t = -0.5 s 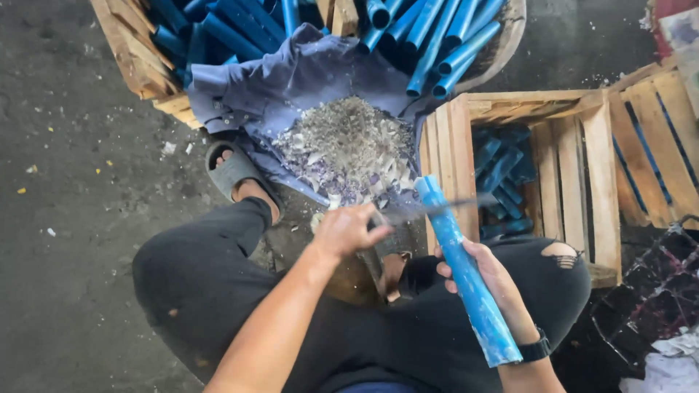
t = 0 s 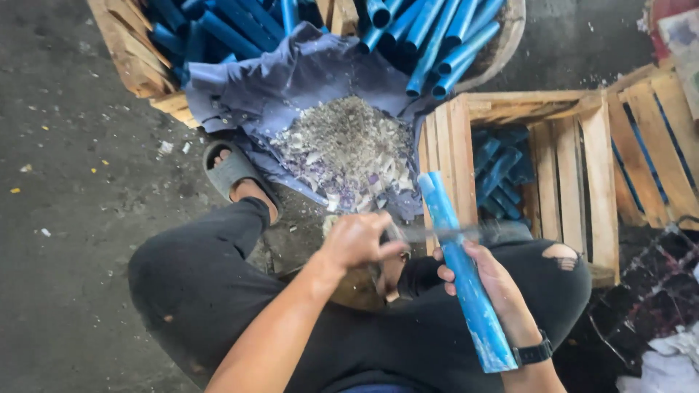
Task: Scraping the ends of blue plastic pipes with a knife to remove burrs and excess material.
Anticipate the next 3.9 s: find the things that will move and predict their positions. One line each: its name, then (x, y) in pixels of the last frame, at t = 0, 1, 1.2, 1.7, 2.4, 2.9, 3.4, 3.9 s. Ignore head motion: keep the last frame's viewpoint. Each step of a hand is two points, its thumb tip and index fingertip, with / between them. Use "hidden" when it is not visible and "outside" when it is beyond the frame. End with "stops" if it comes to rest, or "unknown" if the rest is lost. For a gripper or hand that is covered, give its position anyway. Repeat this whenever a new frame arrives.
blue plastic pipe: (465, 274) (457, 274) (462, 273) (458, 272) (464, 272) (457, 269) (458, 267) (450, 267)
long metal knife: (435, 234) (399, 201) (403, 204) (427, 228) (412, 211) (428, 229) (404, 200) (425, 232)
left hand: (405, 241)/(381, 231) (385, 220)/(369, 217) (389, 218)/(366, 214) (398, 237)/(375, 223) (393, 233)/(368, 219) (397, 239)/(373, 224) (385, 226)/(362, 212) (396, 240)/(373, 224)
right hand: (466, 239)/(438, 242) (457, 242)/(439, 219) (464, 239)/(439, 229) (454, 242)/(445, 227) (459, 236)/(439, 227) (459, 241)/(447, 228) (458, 237)/(443, 228) (445, 244)/(446, 223)

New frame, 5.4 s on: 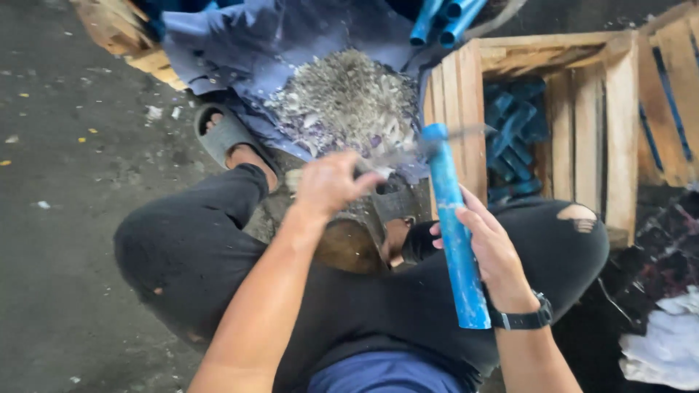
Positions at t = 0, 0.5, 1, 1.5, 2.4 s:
long metal knife: (406, 152) (449, 207) (413, 163) (445, 201) (385, 145)
left hand: (383, 184)/(354, 174) (408, 217)/(383, 194) (396, 192)/(367, 180) (406, 210)/(381, 191) (381, 176)/(355, 173)

